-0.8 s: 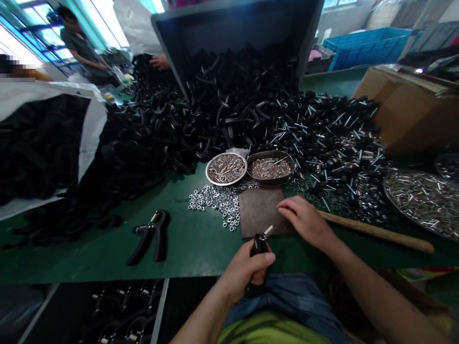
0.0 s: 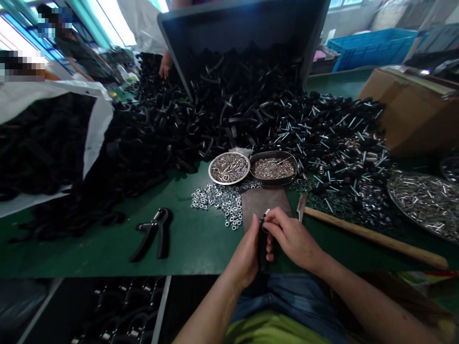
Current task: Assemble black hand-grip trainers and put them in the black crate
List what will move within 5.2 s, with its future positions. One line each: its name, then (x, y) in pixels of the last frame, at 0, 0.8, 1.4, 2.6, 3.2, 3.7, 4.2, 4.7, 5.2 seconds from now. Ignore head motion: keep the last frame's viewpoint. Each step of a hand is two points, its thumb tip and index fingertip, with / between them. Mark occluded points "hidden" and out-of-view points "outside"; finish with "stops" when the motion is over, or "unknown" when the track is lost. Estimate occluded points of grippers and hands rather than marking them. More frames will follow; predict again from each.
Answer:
black straight grip handle: (263, 247) (260, 251) (255, 240) (247, 226) (262, 227) stops
steel coil spring: (267, 214) (270, 224) hidden (247, 204) (267, 211) stops
adjusting screw with black knob: hidden hidden (270, 219) (262, 225) hidden hidden hidden hidden hidden
left hand: (255, 216)/(273, 232) (258, 226)/(273, 242) (248, 216)/(252, 223) (255, 219)/(245, 213) (270, 237)/(258, 217) (270, 238)/(258, 215) (269, 238)/(259, 218) (271, 237)/(263, 212) (270, 239)/(264, 213)
right hand: (266, 224)/(264, 225) (311, 163)/(303, 160) (274, 224)/(267, 217) (261, 217)/(256, 218) (233, 169)/(232, 171) (227, 165)/(228, 166) (264, 209)/(258, 207) (277, 182)/(274, 184) (284, 170)/(284, 170)

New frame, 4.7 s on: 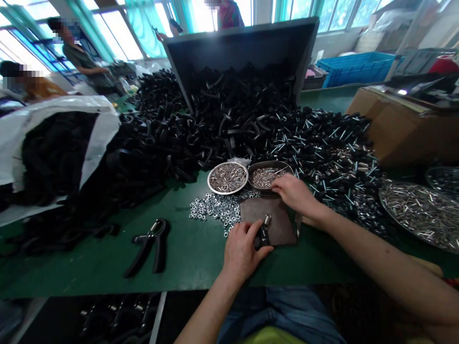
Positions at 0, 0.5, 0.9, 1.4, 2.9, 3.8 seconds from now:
black straight grip handle: (261, 239) (262, 237) (247, 221) (252, 241) (258, 233) (259, 235)
wooden-handled hammer: (346, 239) (346, 239) (346, 239) (346, 239) (360, 243) (323, 242)
steel coil spring: (268, 220) (267, 220) (263, 213) (250, 211) (267, 220) (266, 222)
left hand: (269, 248)/(261, 222) (269, 249)/(262, 223) (255, 220)/(249, 213) (237, 216)/(249, 221) (267, 245)/(258, 224) (267, 246)/(259, 225)
right hand: (274, 192)/(272, 194) (281, 180)/(281, 179) (282, 174)/(279, 173) (273, 187)/(271, 185) (322, 231)/(328, 228) (292, 228)/(281, 219)

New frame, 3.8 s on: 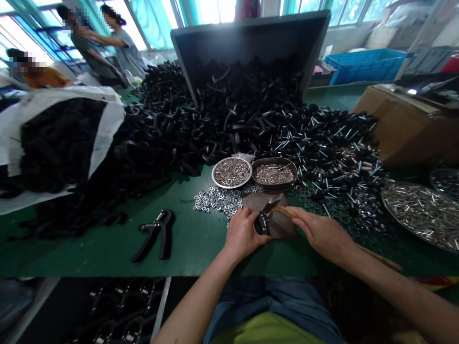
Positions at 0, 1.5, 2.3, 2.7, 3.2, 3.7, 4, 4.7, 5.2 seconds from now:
black straight grip handle: (262, 226) hidden (282, 266) (276, 267) (274, 257) (277, 242) stops
black hooked grip handle: hidden (112, 201) (255, 229) (253, 232) (249, 243) (261, 221) (255, 234) stops
wooden-handled hammer: (326, 232) (359, 235) stops
steel coil spring: (269, 214) hidden (271, 219) (268, 224) (265, 228) (266, 217) (267, 211) stops
adjusting screw with black knob: hidden hidden (294, 236) (280, 234) (280, 229) (280, 224) stops
left hand: (269, 237)/(262, 217) (116, 199)/(112, 199) (287, 245)/(264, 223) (277, 241)/(260, 216) (273, 256)/(254, 218) (276, 231)/(264, 204) (224, 178)/(226, 177) (222, 172)/(221, 174) (251, 220)/(249, 224)

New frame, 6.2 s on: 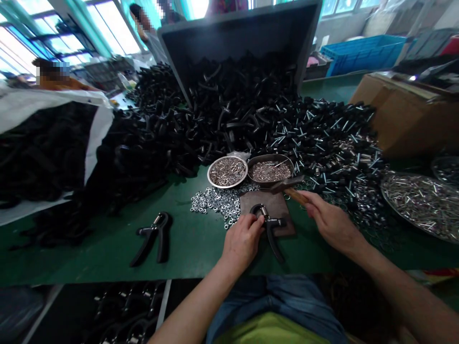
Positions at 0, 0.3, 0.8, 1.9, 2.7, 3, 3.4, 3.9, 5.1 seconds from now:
black straight grip handle: (273, 243) (273, 242) (273, 243) (253, 225) (255, 231) stops
black hooked grip handle: (255, 229) (254, 228) (252, 225) (275, 229) stops
wooden-handled hammer: (344, 227) (330, 235) (339, 248) (347, 213) stops
adjusting screw with black knob: (279, 223) (279, 223) hidden hidden hidden hidden hidden (248, 214) (248, 214)
thin metal tweezers: (281, 163) (281, 163) (281, 163) hidden (286, 179) (281, 196) (275, 206) hidden hidden
left hand: (262, 229)/(264, 219) (259, 233)/(260, 217) (257, 232)/(254, 218) (257, 201)/(259, 194) (257, 209)/(258, 209) (257, 209)/(258, 211) (258, 209)/(257, 212) (260, 186)/(259, 187) (268, 180)/(267, 177)
right hand: (307, 205)/(298, 195) (296, 219)/(284, 207) (302, 232)/(287, 214) (280, 173)/(282, 172) (277, 182)/(276, 182) (273, 199)/(274, 201) (270, 207)/(269, 207) (278, 165)/(275, 166) (275, 172)/(274, 173)

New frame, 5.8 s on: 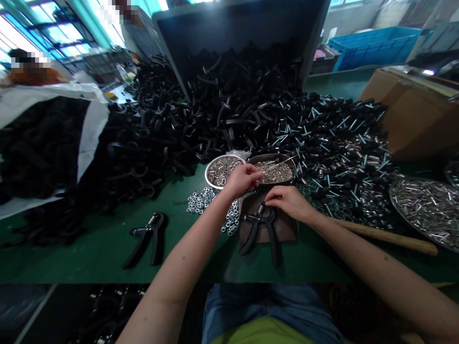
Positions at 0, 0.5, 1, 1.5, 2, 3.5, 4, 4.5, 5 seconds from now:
black straight grip handle: (252, 236) (252, 236) (251, 239) (250, 239) (249, 240) (148, 237) (130, 247) stops
black hooked grip handle: (274, 236) (274, 236) (273, 238) (273, 236) (273, 236) (171, 225) (164, 230) (157, 235) (151, 240)
wooden-handled hammer: (362, 230) (362, 230) (362, 230) (365, 233) (334, 236) hidden (339, 230) (369, 244) (369, 244)
steel coil spring: (261, 209) (261, 209) (262, 208) (261, 208) hidden (163, 205) (148, 220) stops
adjusting screw with black knob: (246, 218) (246, 218) hidden hidden hidden (146, 218) (130, 231) stops
black straight grip handle: hidden hidden hidden hidden hidden hidden hidden (189, 145) (198, 210)
left hand: (263, 175)/(262, 177) (244, 212)/(242, 212) (264, 221)/(263, 220) (264, 221)/(261, 218) (265, 222)/(260, 216) (160, 230)/(156, 233) (190, 176)/(191, 169) (195, 146)/(194, 148) (205, 216)/(204, 198)
right hand: (267, 202)/(266, 202) (264, 203)/(263, 205) (272, 205)/(267, 200) (322, 221)/(323, 216) (294, 211)/(283, 197) unknown

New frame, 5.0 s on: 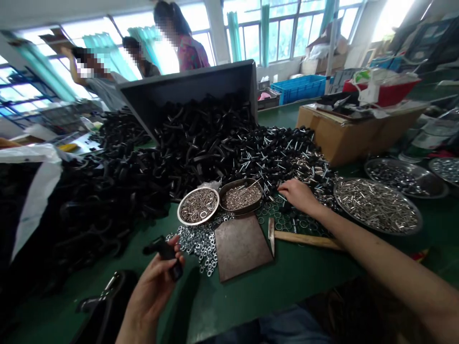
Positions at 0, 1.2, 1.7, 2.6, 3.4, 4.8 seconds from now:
black straight grip handle: (166, 256) (204, 283) (202, 289) (234, 303) (233, 307) (239, 294)
steel coil spring: hidden (254, 245) (239, 269) (238, 263) (236, 262) (249, 254)
left hand: (174, 260)/(172, 240) (195, 280)/(202, 273) (218, 276)/(219, 274) (248, 283)/(244, 283) (245, 285)/(245, 289) (240, 267)/(249, 276)
right hand: (281, 191)/(279, 193) (251, 244)/(251, 244) (233, 280)/(235, 269) (236, 272)/(232, 266) (261, 222)/(261, 224) (254, 237)/(254, 240)

